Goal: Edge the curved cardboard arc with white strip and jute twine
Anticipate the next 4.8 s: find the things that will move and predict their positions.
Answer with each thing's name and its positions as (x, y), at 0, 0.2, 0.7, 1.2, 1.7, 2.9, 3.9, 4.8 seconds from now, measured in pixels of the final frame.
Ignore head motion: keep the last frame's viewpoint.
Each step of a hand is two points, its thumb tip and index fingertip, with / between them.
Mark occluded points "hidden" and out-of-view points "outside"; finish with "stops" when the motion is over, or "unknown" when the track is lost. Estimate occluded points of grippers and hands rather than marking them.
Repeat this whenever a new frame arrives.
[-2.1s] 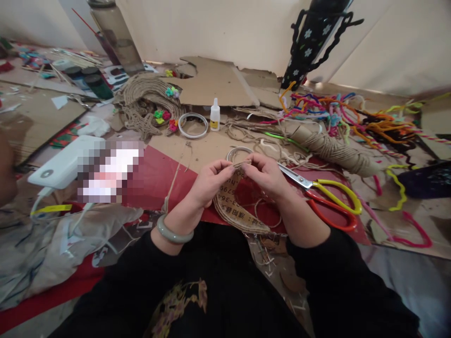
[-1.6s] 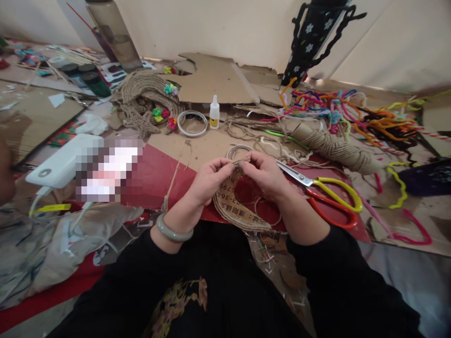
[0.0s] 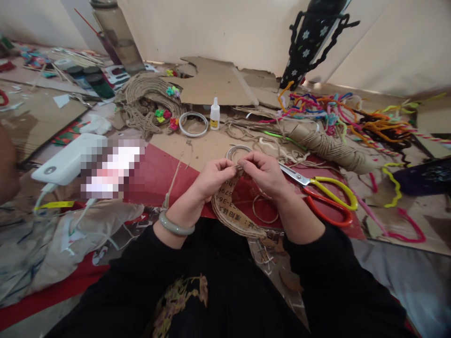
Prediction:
twine-edged cardboard crescent: (225, 207) (224, 205) (223, 203) (224, 203) (223, 194) (223, 196) (226, 186) (232, 176)
left hand: (241, 170)/(235, 173) (238, 170)/(234, 172) (239, 170)/(233, 173) (240, 169)/(234, 173) (235, 164)/(234, 167) (237, 166)/(236, 169) (233, 161)/(234, 164) (237, 167)/(236, 172)
right hand: (239, 162)/(240, 168) (244, 162)/(239, 162) (242, 166)/(239, 166) (241, 166)/(238, 165) (246, 160)/(246, 155) (245, 163)/(240, 160) (252, 156)/(248, 152) (257, 159)/(253, 160)

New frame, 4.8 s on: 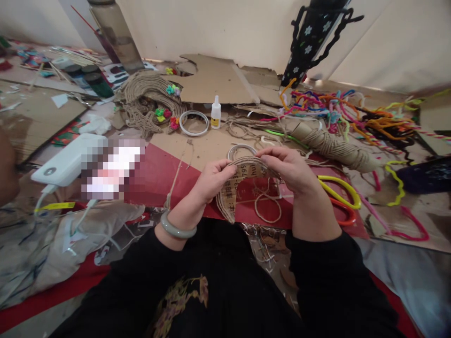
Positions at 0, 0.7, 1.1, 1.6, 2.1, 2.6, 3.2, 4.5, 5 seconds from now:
twine-edged cardboard crescent: (234, 176) (249, 158) (253, 158) (253, 158) (254, 156) (257, 151) (258, 145) (251, 173) (257, 195)
loose jute twine strand: (266, 194) (267, 194) (268, 194) (268, 194) (268, 194) (267, 195) (268, 196) (277, 203) (278, 210)
left hand: (239, 167)/(238, 172) (237, 161)/(235, 165) (236, 160)/(232, 165) (237, 161)/(233, 165) (235, 161)/(231, 165) (233, 160)/(231, 164) (224, 152)/(222, 160) (216, 152)/(215, 158) (237, 165)/(233, 167)
right hand: (260, 159)/(255, 159) (265, 152)/(266, 152) (266, 151)/(267, 154) (266, 150)/(265, 153) (266, 149)/(266, 152) (270, 145)/(272, 148) (273, 141)/(274, 144) (287, 186)/(281, 183) (236, 159)/(233, 162)

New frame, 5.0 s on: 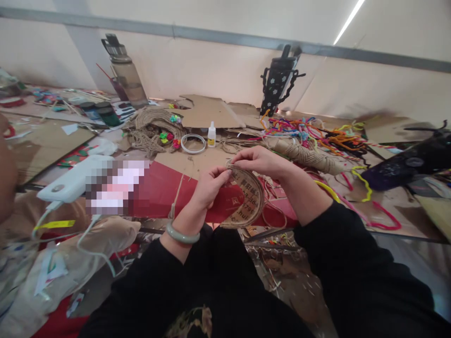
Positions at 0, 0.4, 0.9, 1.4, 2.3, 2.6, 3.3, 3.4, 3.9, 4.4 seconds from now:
twine-edged cardboard crescent: (254, 195) (250, 201) stops
loose jute twine strand: (272, 206) (270, 198) (269, 197) stops
right hand: (233, 166)/(231, 170) (237, 172)/(236, 174) (234, 172)/(234, 175) (233, 175)/(237, 176) (235, 177)/(235, 179) (235, 176)/(236, 179) (233, 177)/(236, 180) stops

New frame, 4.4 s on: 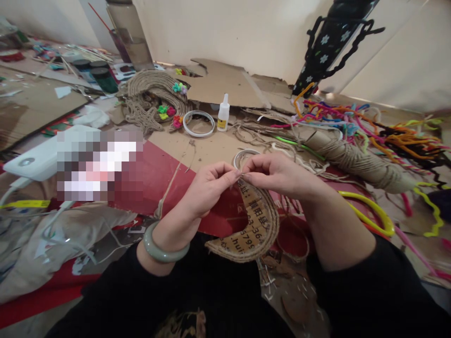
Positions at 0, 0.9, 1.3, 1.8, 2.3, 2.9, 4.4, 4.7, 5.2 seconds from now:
twine-edged cardboard crescent: (263, 225) (263, 224) (267, 230) (270, 233) (267, 229) (249, 191) (246, 187) stops
white tape roll: (247, 159) (247, 159) (247, 159) (247, 159) (247, 159) (247, 159) (252, 146) (237, 147) (232, 162)
left hand: (246, 171)/(238, 180) (244, 168)/(238, 183) (238, 163)/(241, 184) (243, 169)/(239, 183) (238, 162)/(237, 182) (225, 158)/(220, 163) (226, 153)/(224, 148) (231, 157)/(226, 161) (236, 164)/(239, 162)
right hand: (239, 179)/(246, 182) (241, 179)/(248, 184) (242, 179)/(251, 182) (241, 180)/(250, 183) (243, 177)/(250, 182) (263, 148)/(258, 150) (285, 141)/(278, 151) (275, 133)/(278, 128) (234, 172)/(225, 155)

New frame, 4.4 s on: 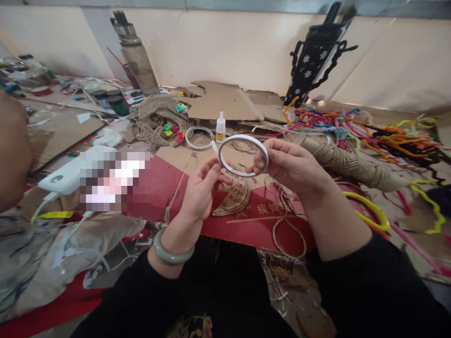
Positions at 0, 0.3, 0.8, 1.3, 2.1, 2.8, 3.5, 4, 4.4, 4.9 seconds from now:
twine-edged cardboard crescent: (240, 191) (240, 191) (240, 191) (240, 191) (240, 184) (240, 181) (235, 181) (239, 179) (243, 179) (246, 180)
white tape roll: (243, 156) (231, 157) (227, 170) (252, 154) (241, 167) (240, 165) (238, 167) (238, 177) (241, 179) (246, 176)
left hand: (221, 162)/(220, 158) (225, 166)/(223, 170) (230, 171)/(234, 170) (211, 162)/(213, 164) (214, 165)/(218, 159) (220, 167)/(220, 167) (215, 160)/(214, 167) (217, 163)/(212, 166) (218, 162)/(213, 160) (219, 163)/(217, 162)
right hand: (267, 151)/(265, 159) (261, 144)/(264, 139) (230, 178)/(221, 164) (264, 136)/(260, 140) (249, 151)/(247, 153) (250, 147)/(246, 149) (247, 151)/(245, 152) (246, 161)/(240, 162) (245, 160)/(240, 162) (249, 161)/(247, 163)

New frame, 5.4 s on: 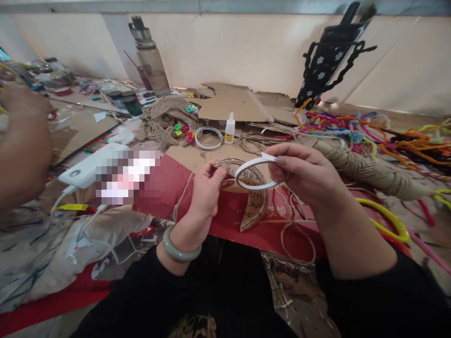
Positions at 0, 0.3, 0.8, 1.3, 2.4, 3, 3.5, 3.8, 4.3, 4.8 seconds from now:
twine-edged cardboard crescent: (255, 184) (265, 201) (265, 201) (265, 201) (267, 197) (266, 189) (266, 190) (265, 188) (264, 183) (266, 186)
white tape roll: (261, 174) (261, 176) (254, 177) (257, 182) (283, 199) (278, 201) (275, 199) (276, 199) (285, 210) (286, 212)
left hand: (229, 164)/(225, 163) (240, 173)/(229, 159) (240, 177)/(239, 173) (224, 165)/(225, 170) (241, 194)/(242, 172) (244, 186)/(238, 163) (243, 184)/(239, 162) (244, 186)/(241, 165) (243, 180)/(234, 163) (247, 184)/(239, 166)
right hand: (272, 159)/(266, 154) (265, 162)/(263, 160) (247, 175)/(239, 175) (248, 174)/(242, 173) (263, 166)/(258, 173) (258, 170)/(261, 175) (259, 166)/(262, 172) (258, 166)/(261, 172) (260, 175)/(262, 184) (254, 179)/(260, 188)

